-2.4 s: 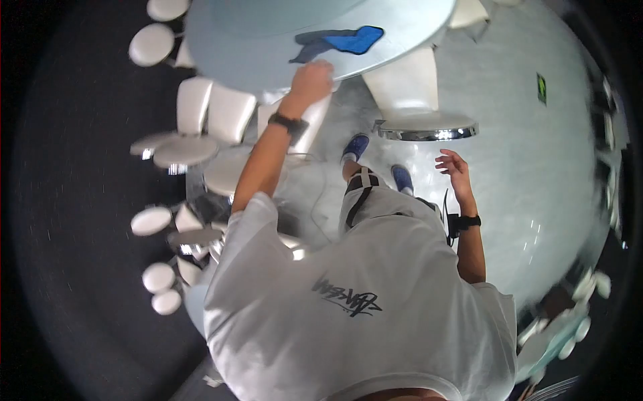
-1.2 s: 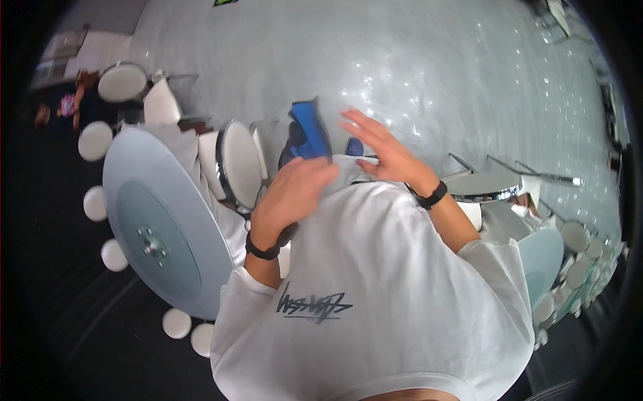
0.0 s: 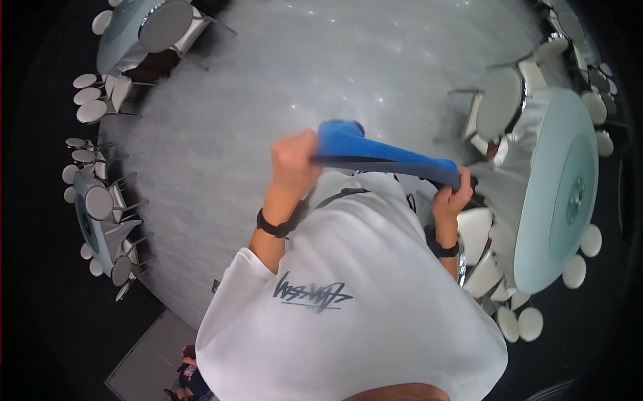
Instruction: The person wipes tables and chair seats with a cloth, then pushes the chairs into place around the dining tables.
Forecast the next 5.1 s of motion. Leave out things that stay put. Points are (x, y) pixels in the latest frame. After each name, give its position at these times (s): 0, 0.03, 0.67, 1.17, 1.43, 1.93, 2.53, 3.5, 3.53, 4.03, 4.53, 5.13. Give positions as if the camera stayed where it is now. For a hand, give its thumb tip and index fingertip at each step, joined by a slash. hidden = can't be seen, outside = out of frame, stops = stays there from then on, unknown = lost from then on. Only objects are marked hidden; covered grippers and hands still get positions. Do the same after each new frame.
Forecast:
blue and gray cleaning cloth: (382, 160) (382, 142) outside outside outside outside outside hidden hidden hidden hidden hidden
left hand: (312, 152)/(309, 154) (307, 138)/(304, 141) outside outside outside outside unknown
right hand: (449, 183)/(447, 170) (450, 168)/(447, 155) outside outside outside outside outside unknown

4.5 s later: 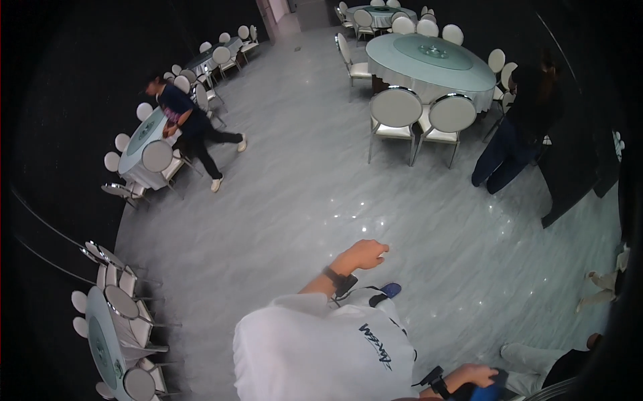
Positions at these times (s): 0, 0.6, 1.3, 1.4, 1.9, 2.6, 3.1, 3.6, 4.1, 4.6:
blue and gray cleaning cloth: (489, 388) (495, 363) (571, 306) (577, 317) hidden hidden hidden hidden hidden hidden
left hand: (384, 262)/(389, 253) (471, 252)/(477, 249) (540, 219)/(541, 216) (545, 217)/(545, 215) (597, 229)/(597, 229) (604, 218)/(603, 217) unknown
right hand: (495, 378)/(493, 377) (486, 364)/(494, 358) (556, 319)/(556, 321) (564, 309)/(563, 310) (590, 316)/(591, 312) unknown

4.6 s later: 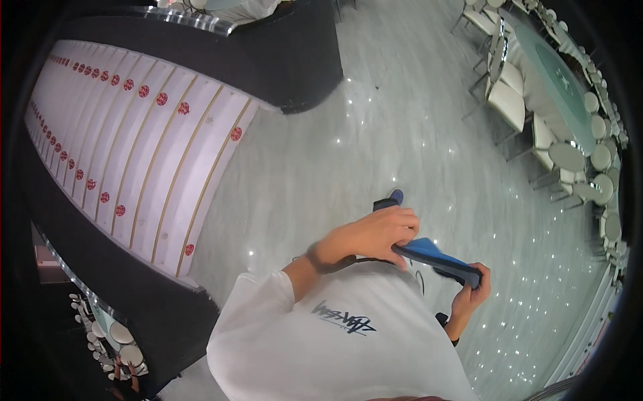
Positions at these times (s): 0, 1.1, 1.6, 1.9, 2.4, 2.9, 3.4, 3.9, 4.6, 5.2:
blue and gray cleaning cloth: (435, 259) (449, 11) outside outside outside outside outside outside outside outside
left hand: (406, 264)/(402, 241) outside outside outside outside outside outside outside outside outside
right hand: (469, 277)/(471, 266) (493, 38)/(495, 38) (461, 0)/outside outside outside outside outside outside outside outside

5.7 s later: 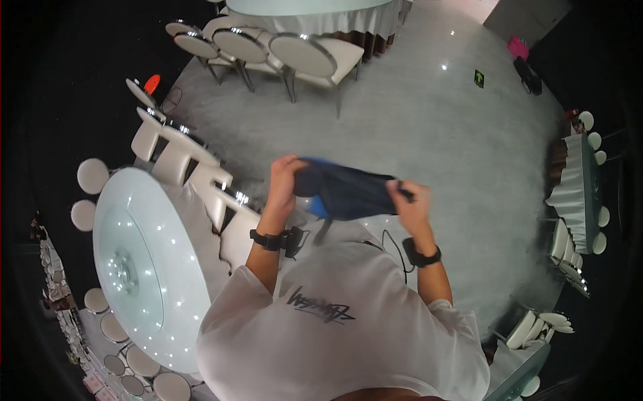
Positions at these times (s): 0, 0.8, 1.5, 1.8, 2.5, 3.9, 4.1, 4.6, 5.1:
blue and gray cleaning cloth: (347, 191) (420, 23) outside outside outside outside outside outside outside
left hand: (303, 163)/(305, 167) (387, 16)/(376, 12) outside outside outside outside outside outside outside
right hand: (387, 189)/(400, 201) (445, 30)/(457, 34) (468, 3)/(468, 8) outside outside outside outside outside outside

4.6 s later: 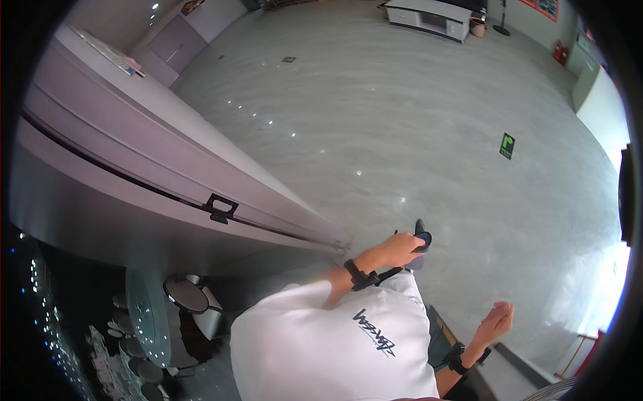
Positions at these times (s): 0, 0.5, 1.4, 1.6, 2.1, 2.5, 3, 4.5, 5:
blue and gray cleaning cloth: (421, 239) (488, 207) (384, 388) outside outside outside (164, 365) (183, 357) (182, 344)
left hand: (422, 255)/(416, 251) (477, 216)/(480, 211) (343, 367)/(336, 378) (313, 386)/(304, 392) outside outside outside/(195, 400) (176, 364)/(175, 360) (178, 348)/(178, 348)
right hand: (508, 303)/(494, 308) (471, 248)/(471, 256) (379, 360)/(382, 362) outside outside outside (178, 382)/(171, 380) (194, 370)/(194, 368) (192, 355)/(193, 354)

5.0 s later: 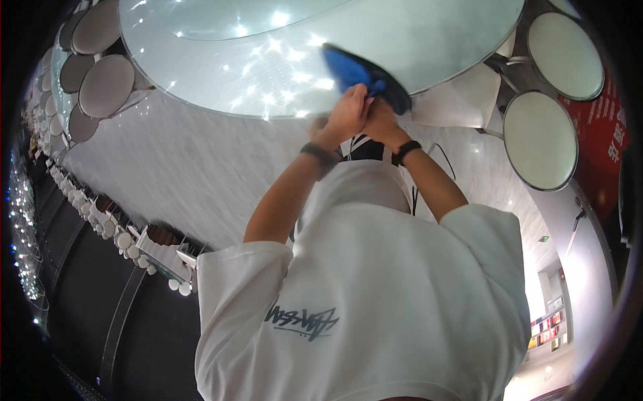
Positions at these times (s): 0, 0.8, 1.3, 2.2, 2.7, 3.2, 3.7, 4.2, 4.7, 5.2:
blue and gray cleaning cloth: (365, 77) (303, 82) (233, 83) (410, 52) (319, 54) (227, 63) (194, 51) (169, 37) (173, 26) (184, 86)
left hand: (367, 99)/(363, 95) (304, 87)/(298, 66) (225, 95)/(217, 79) (429, 63)/(425, 38) (316, 56)/(303, 35) (223, 67)/(210, 54) (191, 55)/(182, 43) (163, 40)/(160, 26) (169, 25)/(167, 11) (183, 95)/(183, 90)
right hand: (365, 117)/(362, 111) (300, 107)/(287, 87) (229, 111)/(220, 100) (419, 75)/(418, 54) (324, 58)/(314, 42) (234, 66)/(224, 56) (198, 55)/(192, 46) (173, 40)/(170, 29) (177, 25)/(178, 9) (178, 89)/(179, 85)

